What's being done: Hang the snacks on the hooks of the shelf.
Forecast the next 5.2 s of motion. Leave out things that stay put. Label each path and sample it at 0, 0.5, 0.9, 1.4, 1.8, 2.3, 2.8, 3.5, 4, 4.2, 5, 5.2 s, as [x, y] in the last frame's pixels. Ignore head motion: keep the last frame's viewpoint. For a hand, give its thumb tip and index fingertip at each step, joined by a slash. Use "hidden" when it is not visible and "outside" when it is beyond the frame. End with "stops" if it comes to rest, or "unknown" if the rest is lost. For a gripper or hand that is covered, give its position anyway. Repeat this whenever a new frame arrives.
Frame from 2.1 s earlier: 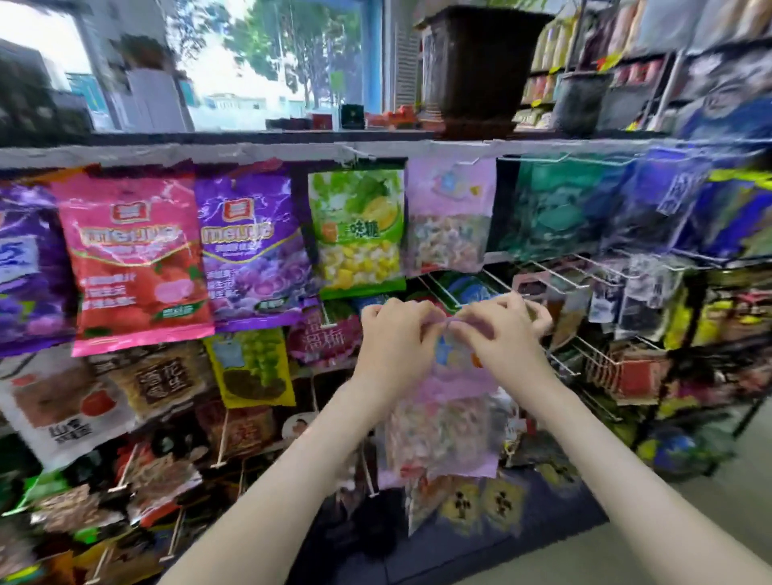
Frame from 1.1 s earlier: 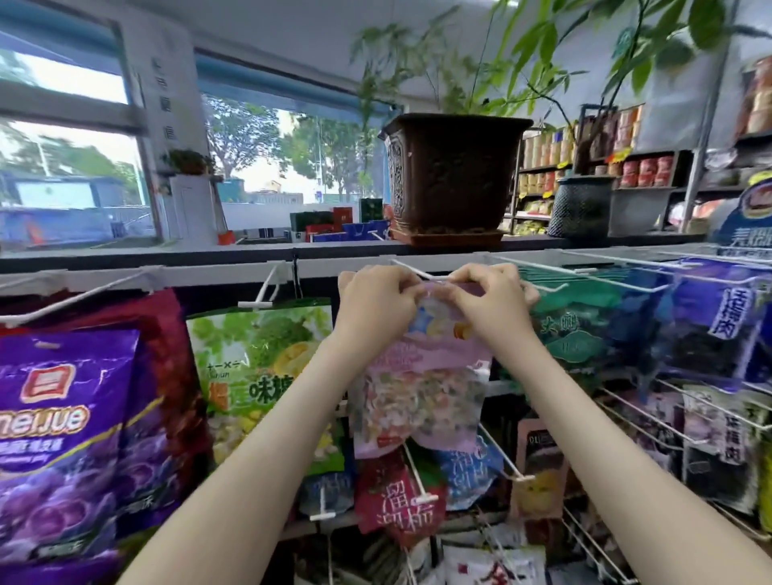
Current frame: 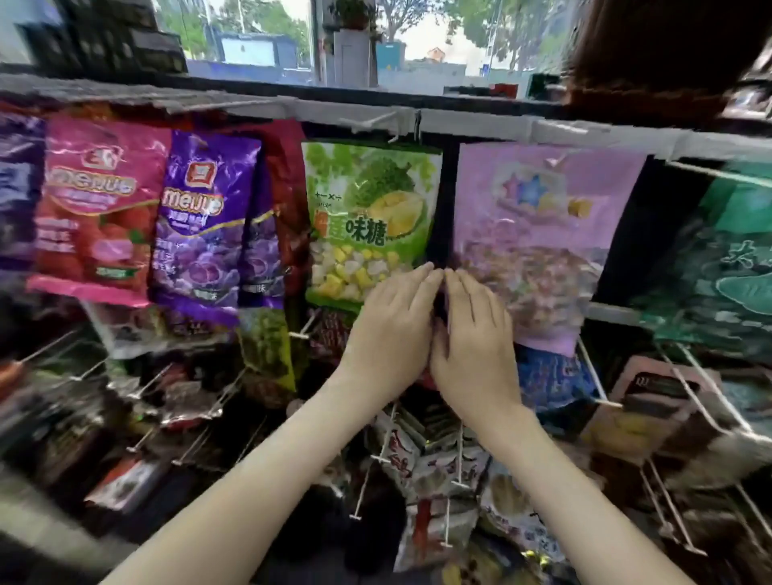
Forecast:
pink star candy bag: hidden outside outside outside outside outside outside [197, 543] [468, 361] [499, 280] [522, 253] [531, 247]
left hand: [428, 310]/[432, 282] [10, 508]/[39, 481] outside outside outside outside outside [214, 449]/[200, 459] [468, 250]/[458, 267] [503, 174]/[494, 197] [524, 154]/[520, 155] [512, 206]/[511, 161]
right hand: [442, 315]/[448, 275] [20, 508]/[32, 468] outside outside outside outside outside [242, 451]/[240, 467] [514, 255]/[538, 262] [553, 180]/[576, 193] [557, 154]/[581, 156] [547, 205]/[598, 155]

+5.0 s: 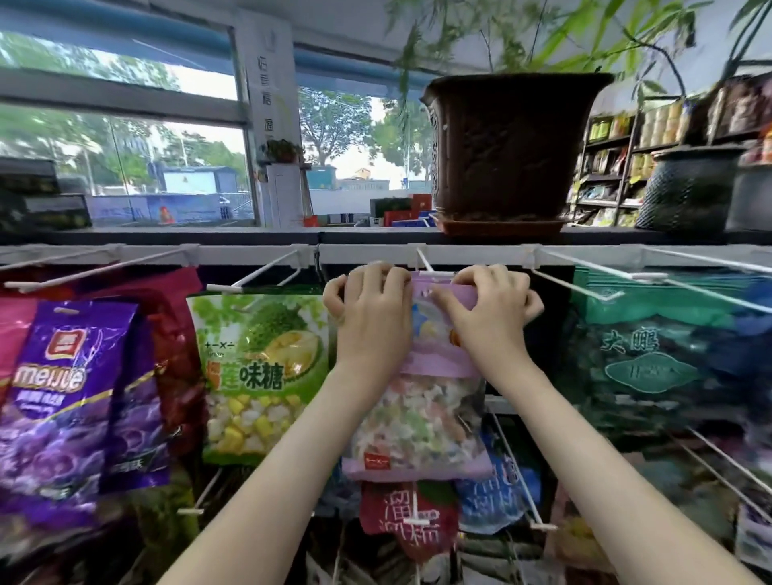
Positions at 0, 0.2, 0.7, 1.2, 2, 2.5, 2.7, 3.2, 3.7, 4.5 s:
pink star candy bag: [420, 376] [425, 372] [395, 377] stops
left hand: [401, 287]/[401, 286] [401, 334]/[392, 293] outside/[188, 578] outside outside outside outside outside outside outside
right hand: [430, 283]/[452, 282] [431, 330]/[461, 284] outside/[197, 573] outside outside outside outside outside outside outside

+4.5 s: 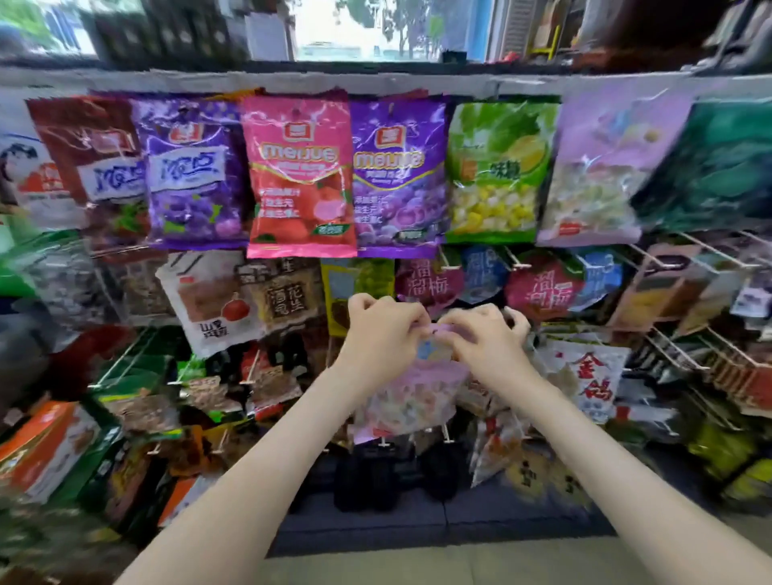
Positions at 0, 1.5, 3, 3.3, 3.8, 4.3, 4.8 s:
pink star candy bag: [413, 384] [599, 194] hidden hidden hidden hidden hidden
left hand: [424, 317]/[425, 323] [624, 92]/[618, 101] outside outside outside outside outside
right hand: [437, 319]/[436, 327] [645, 90]/[638, 94] [115, 571]/[98, 552] [74, 582]/[62, 571] outside outside outside

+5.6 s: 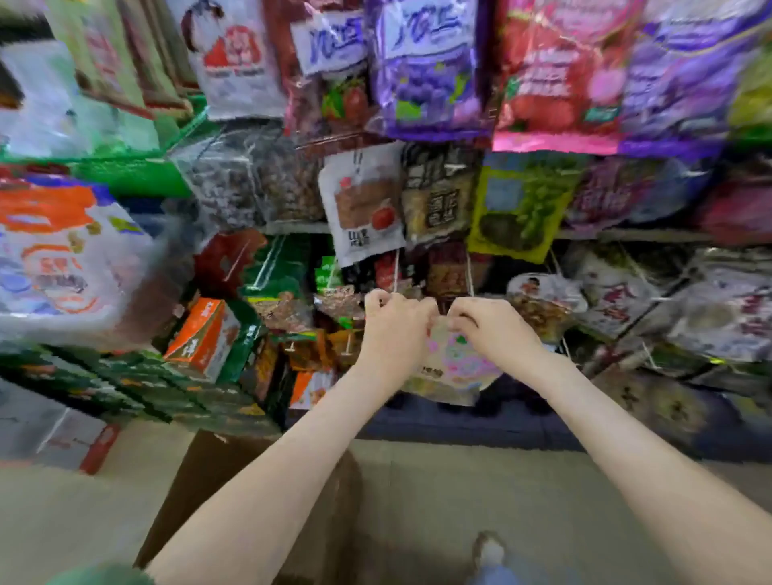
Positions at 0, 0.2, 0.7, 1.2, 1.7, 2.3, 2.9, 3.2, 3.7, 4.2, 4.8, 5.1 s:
beige lollipop bag: [451, 362] [561, 348] outside outside outside outside outside stops
left hand: [412, 323]/[421, 329] [571, 286]/[567, 295] outside outside outside outside outside outside [522, 466]/[491, 449] [274, 518]/[250, 518] [227, 536]/[209, 530] [227, 536]/[233, 536]
right hand: [451, 314]/[453, 326] [611, 276]/[604, 288] outside outside outside outside outside outside [530, 421]/[501, 401] [294, 443]/[271, 435] [255, 496]/[246, 488] [268, 501]/[261, 494]

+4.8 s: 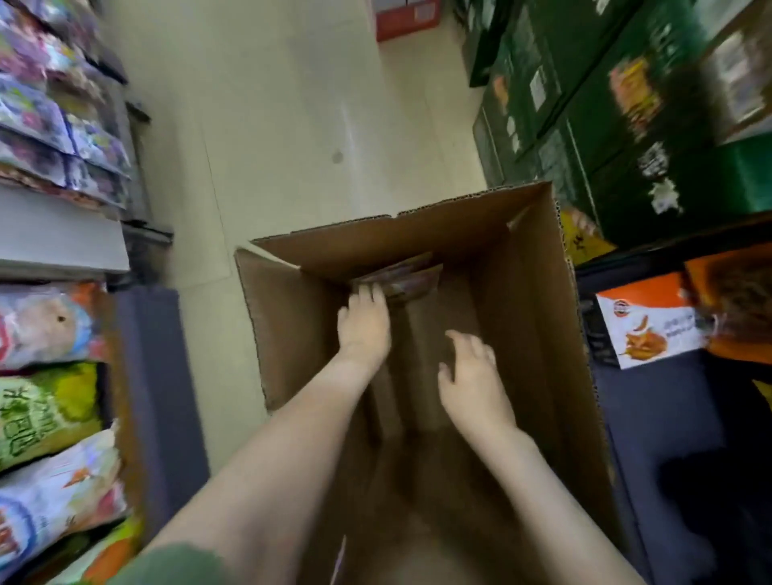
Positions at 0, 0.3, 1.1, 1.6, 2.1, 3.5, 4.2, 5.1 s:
left hand: [372, 318]/[369, 280] [372, 303]/[375, 304] unknown
right hand: [444, 359]/[448, 325] [440, 370]/[444, 340] unknown

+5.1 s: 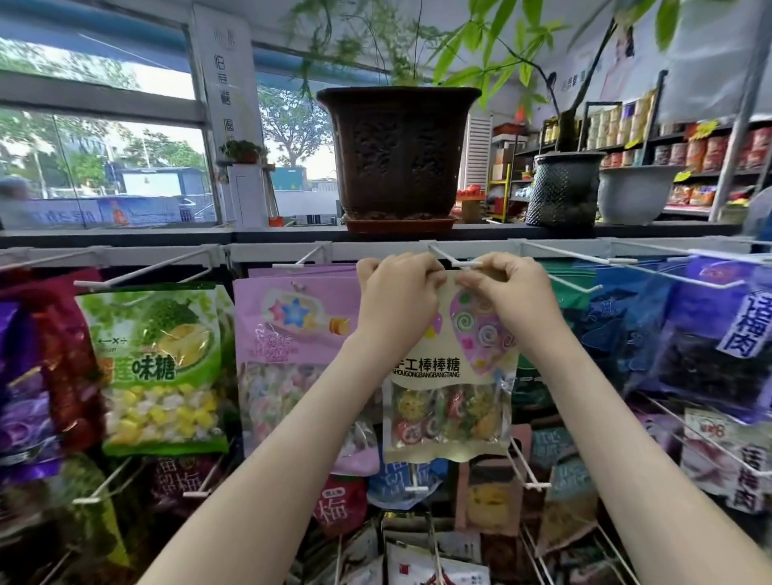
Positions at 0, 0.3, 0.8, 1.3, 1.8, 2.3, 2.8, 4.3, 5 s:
beige lollipop bag: [449, 365] [438, 355] [450, 332] stops
beige lollipop bag: outside outside outside outside outside outside outside outside [373, 548]
left hand: [433, 261]/[434, 270] [422, 272]/[427, 270] [407, 374]/[411, 352] outside outside outside outside outside [329, 428]/[326, 447]
right hand: [445, 270]/[454, 273] [454, 265]/[453, 272] [423, 386]/[417, 353] outside outside outside outside outside [368, 438]/[389, 428]

